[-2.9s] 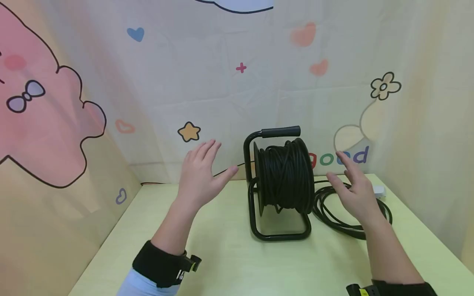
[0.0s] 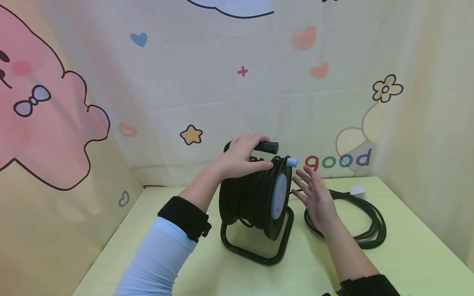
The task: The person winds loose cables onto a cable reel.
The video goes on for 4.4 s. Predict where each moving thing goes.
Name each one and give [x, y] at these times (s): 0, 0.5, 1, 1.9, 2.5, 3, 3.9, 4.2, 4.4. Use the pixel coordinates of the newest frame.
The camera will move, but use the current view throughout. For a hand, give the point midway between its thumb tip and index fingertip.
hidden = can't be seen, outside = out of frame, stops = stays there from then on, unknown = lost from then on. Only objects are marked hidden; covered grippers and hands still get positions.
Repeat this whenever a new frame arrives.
black cable reel: [256, 197] [254, 199] [256, 199] [245, 200] [237, 200] [234, 202] [232, 201] [228, 201] [225, 201]
left hand: [273, 153] [273, 148] [273, 143] [257, 151] [243, 154] [244, 153] [237, 144] [233, 145] [230, 147]
right hand: [307, 169] [311, 164] [314, 165] [300, 170] [288, 175] [289, 171] [293, 170] [285, 172] [278, 175]

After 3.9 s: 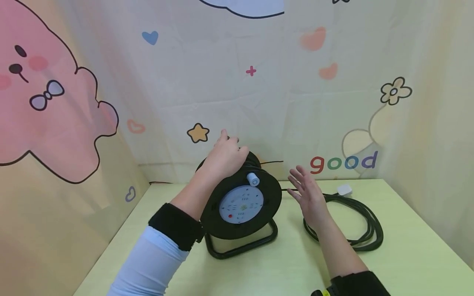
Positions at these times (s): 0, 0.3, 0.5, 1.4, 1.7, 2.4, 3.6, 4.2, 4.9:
black cable reel: [239, 199] [235, 199] [232, 199] [223, 198] [223, 199] [223, 198] hidden hidden [222, 198]
coiled black cable with white plug: [343, 220] [343, 220] [343, 220] [343, 220] [343, 220] [343, 220] [351, 224] [369, 223] [381, 221]
left hand: [245, 143] [241, 144] [238, 146] [230, 147] [229, 147] [236, 144] unknown
right hand: [300, 170] [292, 172] [284, 175] [275, 180] [278, 177] [285, 180] [309, 220] [340, 231] [360, 235]

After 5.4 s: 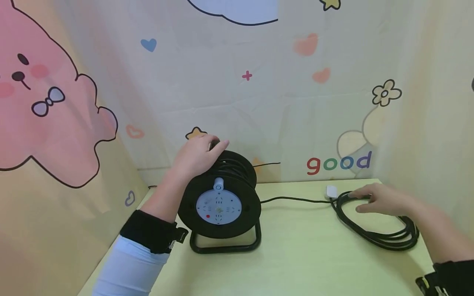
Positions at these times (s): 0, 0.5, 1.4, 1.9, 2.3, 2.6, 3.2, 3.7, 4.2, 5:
coiled black cable with white plug: [376, 220] [376, 220] [376, 220] [371, 217] [371, 217] [372, 217] [374, 219] [375, 219] [376, 222] [360, 223]
left hand: [227, 142] [204, 156] [221, 187] [222, 187] [223, 188] [223, 188] [219, 187] [217, 186] [229, 188] [255, 209]
right hand: [346, 201] [302, 169] [259, 197] [263, 208] [265, 205] [268, 199] [296, 187] [303, 187] [296, 187] [267, 198]

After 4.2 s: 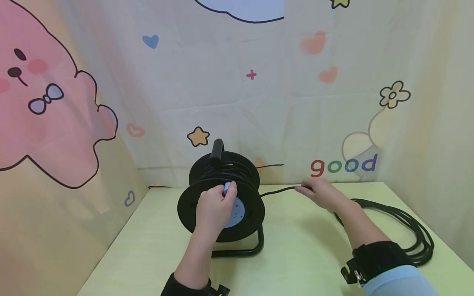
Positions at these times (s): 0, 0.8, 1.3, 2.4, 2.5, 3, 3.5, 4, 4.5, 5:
coiled black cable with white plug: [385, 229] [369, 230] [365, 231] [364, 230] [364, 230] [366, 227] [366, 230] [366, 230] [362, 230] [361, 230]
left hand: [232, 191] [258, 212] [259, 216] [259, 217] [258, 217] [259, 217] [260, 219] [259, 221] [254, 232] [245, 236]
right hand: [300, 190] [270, 201] [271, 203] [304, 195] [307, 194] [318, 195] [344, 193] [340, 192] [326, 191] [310, 191]

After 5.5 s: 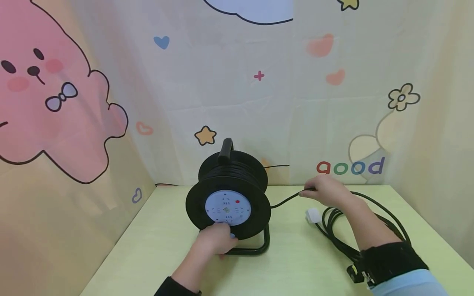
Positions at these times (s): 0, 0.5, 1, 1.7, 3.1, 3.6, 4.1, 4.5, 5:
left hand: [235, 237] [220, 234] [208, 228] [207, 228] [206, 227] [205, 227] [206, 227] [203, 225] [198, 216]
right hand: [301, 195] [287, 197] [276, 200] [283, 200] [345, 187] [350, 186] [350, 186] [345, 186] [336, 187]

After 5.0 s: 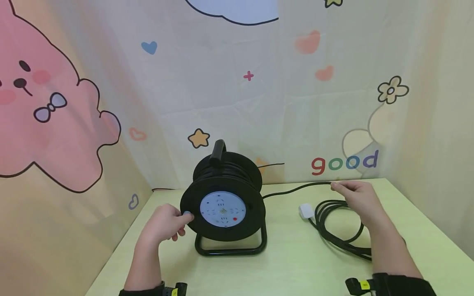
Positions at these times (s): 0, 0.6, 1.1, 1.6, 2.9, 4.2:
left hand: [194, 219] [196, 203] [203, 194] [214, 188] [229, 189] [230, 189]
right hand: [329, 183] [315, 186] [302, 188] [292, 189] [281, 197] [326, 186]

